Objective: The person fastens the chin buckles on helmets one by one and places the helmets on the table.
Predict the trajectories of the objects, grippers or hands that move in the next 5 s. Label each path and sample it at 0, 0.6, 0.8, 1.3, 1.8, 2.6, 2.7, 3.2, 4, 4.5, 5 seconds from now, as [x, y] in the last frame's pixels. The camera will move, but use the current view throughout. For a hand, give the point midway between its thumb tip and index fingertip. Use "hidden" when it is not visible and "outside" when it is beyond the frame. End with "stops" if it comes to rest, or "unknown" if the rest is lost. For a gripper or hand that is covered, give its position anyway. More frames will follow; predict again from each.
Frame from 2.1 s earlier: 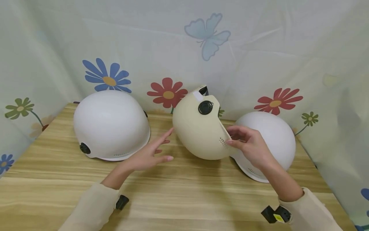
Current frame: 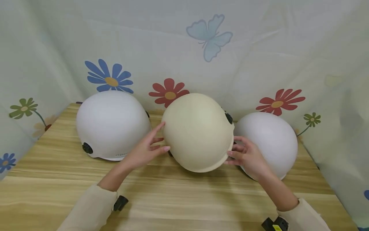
left hand: [165, 134] [164, 134] [165, 134] [168, 133] [168, 134] [138, 142] [134, 143] [105, 144] [79, 139] stops
right hand: [222, 145] [217, 147] [215, 148] [214, 151] [216, 151] [214, 152] [212, 153] [198, 156] [164, 160] [151, 153] [146, 148]

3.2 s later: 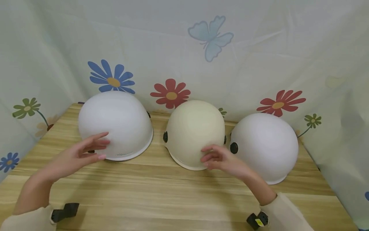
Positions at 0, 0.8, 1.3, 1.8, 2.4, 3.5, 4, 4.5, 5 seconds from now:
left hand: [106, 143] [81, 139] [82, 139] [81, 140] [82, 140] [81, 140] [81, 137] [79, 135] [78, 128]
right hand: [199, 157] [165, 160] [152, 154] [147, 148] [146, 145] [140, 140] [136, 139] [137, 137] [139, 133]

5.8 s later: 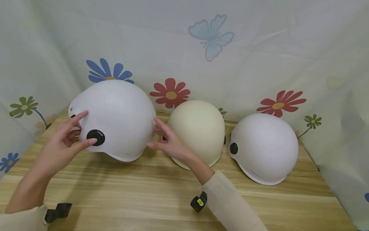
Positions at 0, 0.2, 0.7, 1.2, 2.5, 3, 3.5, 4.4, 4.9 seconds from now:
white helmet with red chin buckle: [114, 120] [114, 120] [116, 120] [120, 122] [110, 122] [108, 127] [110, 126] [113, 136] [113, 136]
left hand: [91, 127] [90, 126] [90, 125] [97, 127] [124, 154] [135, 159] [132, 161] [96, 136] [80, 109]
right hand: [148, 129] [149, 130] [151, 129] [151, 129] [150, 128] [150, 128] [153, 129] [160, 131] [160, 132]

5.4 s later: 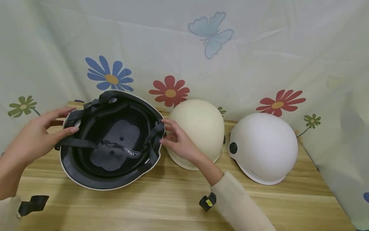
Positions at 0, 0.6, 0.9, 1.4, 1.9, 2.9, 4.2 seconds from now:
white helmet with red chin buckle: [112, 139] [119, 143] [122, 144] [125, 146] stops
left hand: [78, 117] [83, 126] [85, 131] [78, 127] [91, 127] [74, 111] [86, 132]
right hand: [158, 130] [161, 133] [162, 139] [163, 147] [166, 147] stops

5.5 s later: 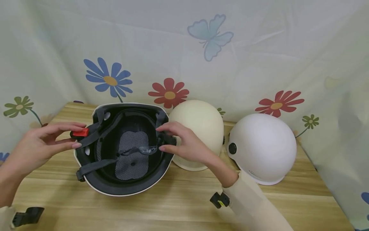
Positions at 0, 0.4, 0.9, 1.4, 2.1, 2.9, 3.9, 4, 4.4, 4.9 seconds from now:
left hand: [80, 136] [82, 137] [83, 138] [85, 138] [85, 138] [85, 138] [87, 128] [89, 127] [92, 128] [100, 136]
right hand: [156, 140] [140, 147] [134, 152] [132, 155] [133, 157] [148, 146] [175, 128] [179, 125] [184, 128] [169, 139]

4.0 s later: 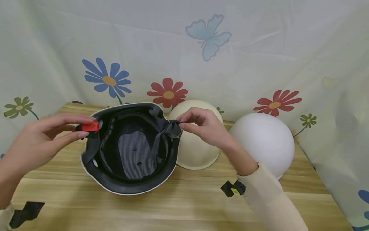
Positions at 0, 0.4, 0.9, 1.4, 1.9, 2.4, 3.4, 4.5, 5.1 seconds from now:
left hand: [88, 128] [91, 129] [100, 136] [102, 138] [99, 134] [107, 138] [112, 140] stops
right hand: [177, 125] [182, 128] [168, 139] [164, 139] [163, 142] [159, 138] [144, 141] [134, 143] [134, 142]

